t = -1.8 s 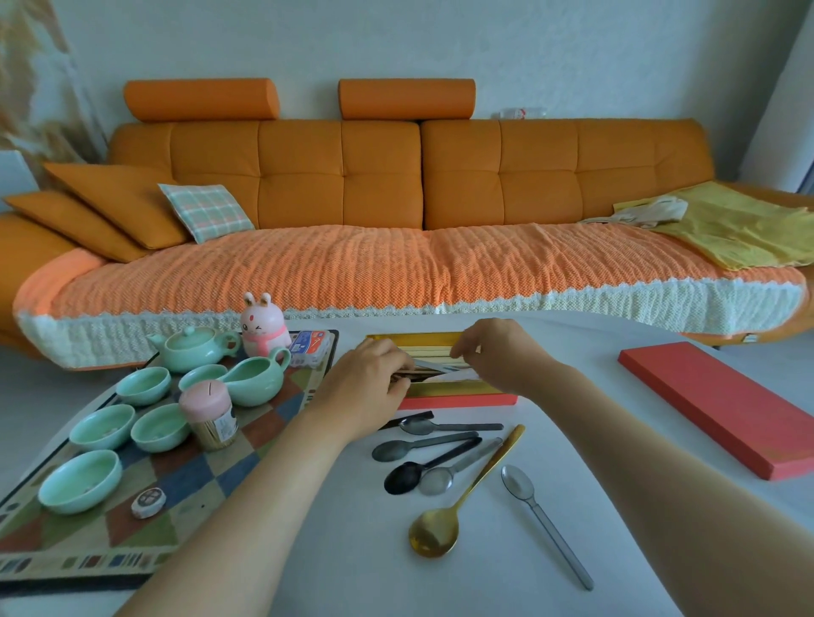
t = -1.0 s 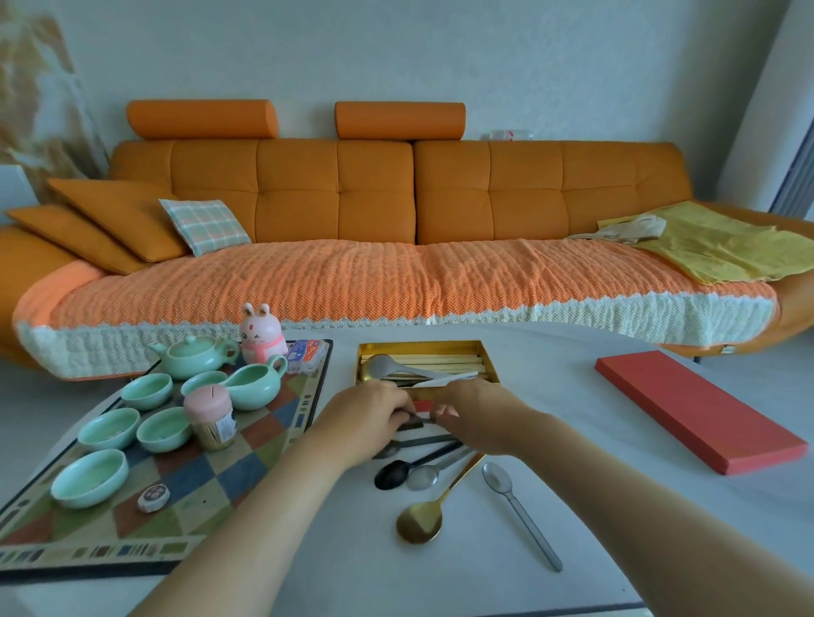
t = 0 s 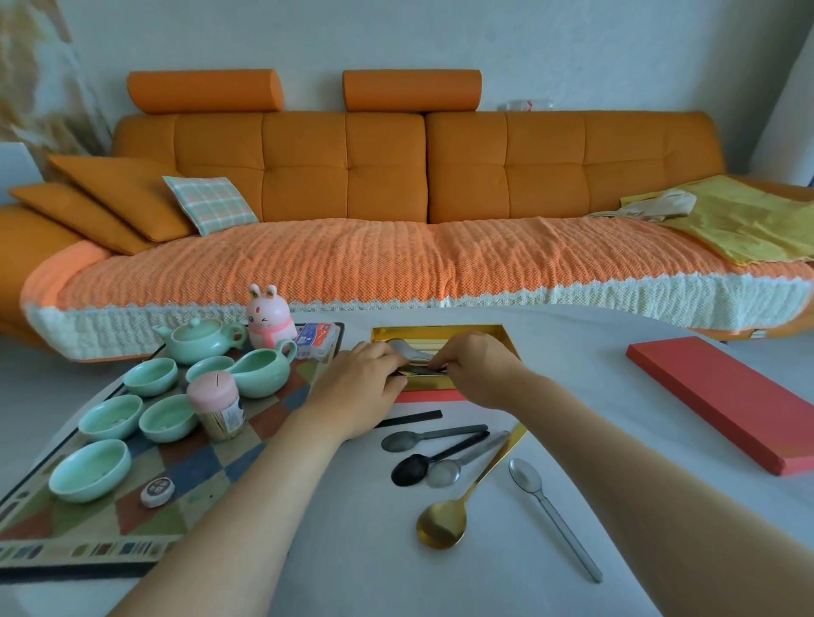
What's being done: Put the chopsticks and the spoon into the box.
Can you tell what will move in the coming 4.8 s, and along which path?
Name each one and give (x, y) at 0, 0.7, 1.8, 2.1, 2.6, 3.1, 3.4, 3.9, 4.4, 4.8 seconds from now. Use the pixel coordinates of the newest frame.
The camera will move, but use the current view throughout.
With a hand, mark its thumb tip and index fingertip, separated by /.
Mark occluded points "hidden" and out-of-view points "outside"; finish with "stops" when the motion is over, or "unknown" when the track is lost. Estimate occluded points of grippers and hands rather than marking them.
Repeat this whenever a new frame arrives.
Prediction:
dark gray plastic spoon: (429, 435) (441, 437) (445, 349) (453, 357) (453, 357) (453, 357) hidden hidden hidden hidden
gold spoon: (464, 497) (464, 497) (464, 497) (464, 497) (464, 497) (434, 465) (428, 368) (422, 329) (423, 343) (449, 347)
left hand: (406, 371)/(408, 356) (431, 433)/(441, 422) (441, 370)/(433, 345) (439, 367)/(436, 344) (463, 450)/(443, 444) (452, 449)/(441, 448) (401, 368)/(409, 384) (387, 336)/(391, 310) (403, 347)/(395, 328) (421, 357)/(409, 325)
right hand: (454, 359)/(429, 368) (454, 425)/(449, 428) (482, 336)/(459, 340) (470, 345)/(448, 348) (470, 458)/(464, 456) (469, 457)/(468, 460) (463, 377)/(457, 384) (466, 328)/(444, 330) (451, 334)/(430, 337) (464, 350)/(440, 342)

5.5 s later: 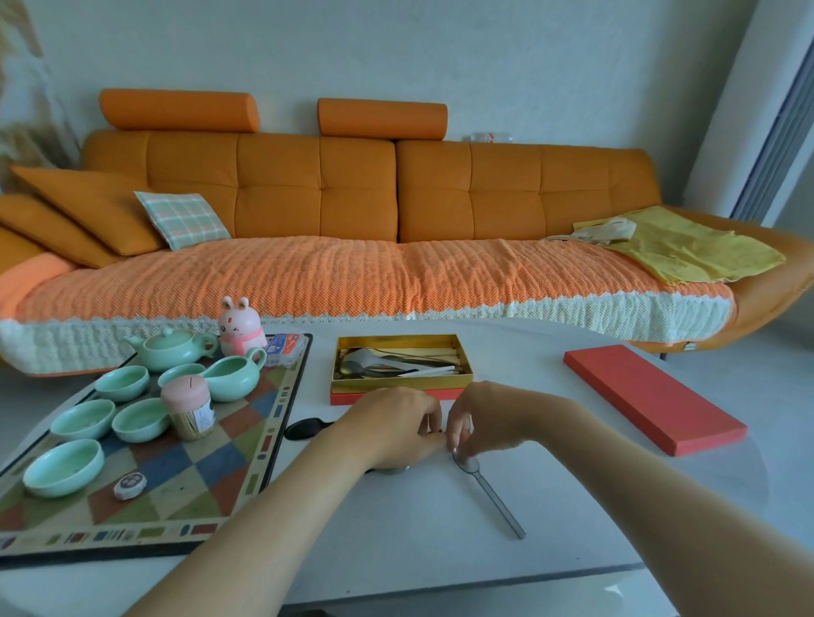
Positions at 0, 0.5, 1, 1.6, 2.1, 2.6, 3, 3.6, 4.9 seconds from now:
long clear plastic spoon: (486, 489) (419, 440) (389, 341) (401, 356) hidden hidden hidden hidden hidden
long black plastic spork: (312, 427) (312, 427) (312, 427) (312, 427) (312, 427) (318, 421) (332, 374) (388, 334) hidden
left hand: (449, 433)/(441, 428) (429, 390)/(426, 371) (362, 339)/(369, 328) (397, 365)/(392, 345) (357, 365)/(359, 367) (320, 432)/(332, 416) (342, 385)/(348, 375) (381, 351)/(381, 330) (382, 451)/(385, 436)
right hand: (456, 458)/(448, 451) (426, 389)/(427, 384) (421, 343)/(407, 345) (431, 347)/(415, 353) (383, 374)/(369, 386) (369, 416)/(361, 418) (387, 383)/(371, 379) (434, 340)/(409, 342) (399, 437)/(394, 438)

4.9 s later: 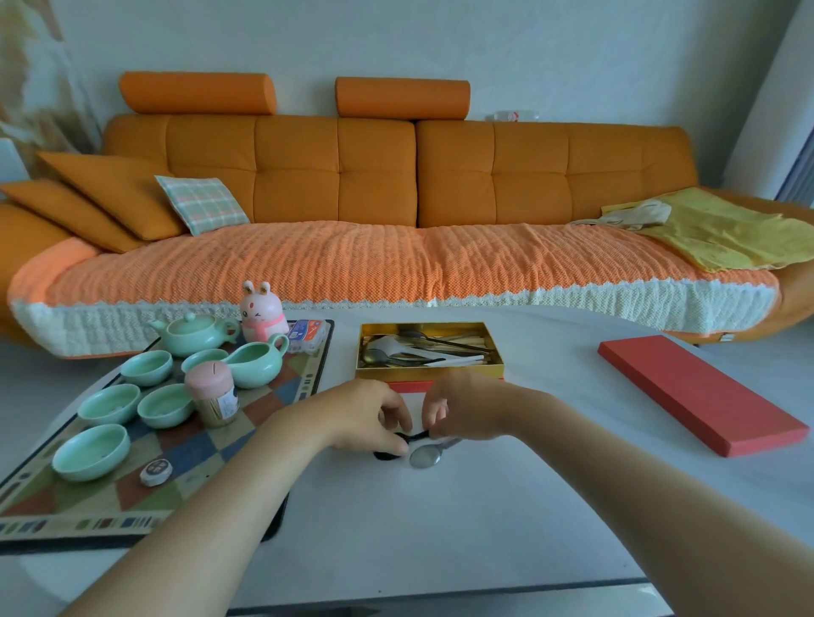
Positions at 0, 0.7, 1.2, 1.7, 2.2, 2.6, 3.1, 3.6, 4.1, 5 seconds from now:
black plastic spoon: (410, 439) (425, 328) (426, 342) stops
small clear plastic spoon: (436, 450) (436, 450) (436, 450) (436, 450) (440, 444) (417, 358) (406, 349) (411, 352) hidden hidden
red box lid: (698, 391) (698, 391) (698, 391) (698, 391) (698, 391) (698, 391) (698, 391) (698, 391) (698, 391) (596, 357)
left hand: (411, 444)/(412, 428) (400, 328)/(401, 306) (418, 350)/(416, 332) (423, 366)/(428, 352) (442, 448)/(431, 438) (407, 366)/(409, 367) (390, 363)/(397, 351) (398, 363)/(401, 342) (548, 356)/(546, 330) (570, 366)/(584, 304)
right hand: (427, 429)/(422, 430) (459, 325)/(438, 329) (455, 335)/(433, 343) (445, 366)/(428, 379) (443, 445)/(445, 441) (447, 360)/(424, 362) (429, 343)/(409, 347) (444, 356)/(419, 349) (586, 369)/(580, 342) (614, 393)/(616, 325)

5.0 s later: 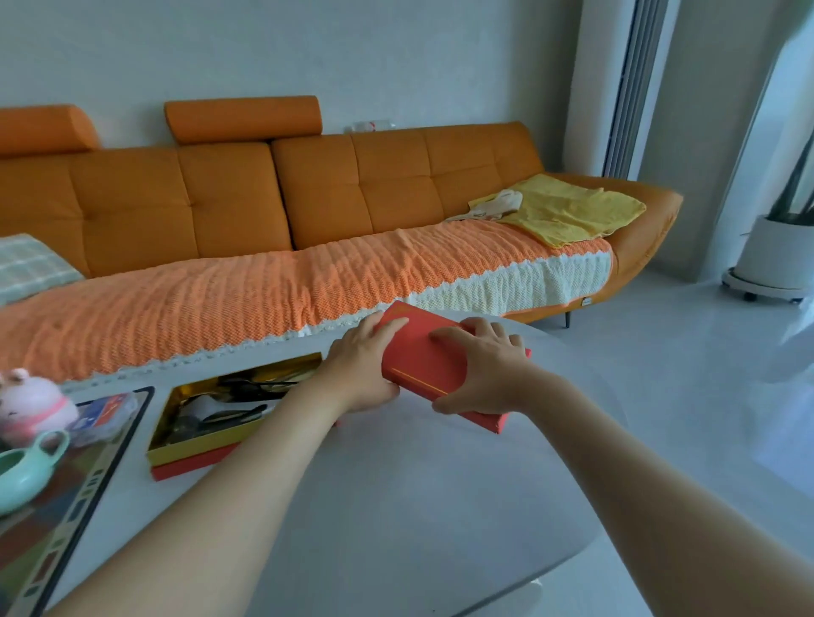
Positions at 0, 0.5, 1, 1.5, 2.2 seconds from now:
red box lid: (441, 360) (289, 398) (263, 392) (262, 391) (275, 396)
left hand: (397, 383)/(403, 315) (244, 443)/(223, 369) (213, 431)/(194, 380) (189, 437)/(176, 398) (208, 397)/(205, 372)
right hand: (433, 405)/(431, 331) (270, 452)/(258, 378) (253, 436)/(255, 369) (265, 420)/(285, 359) (271, 390)/(285, 355)

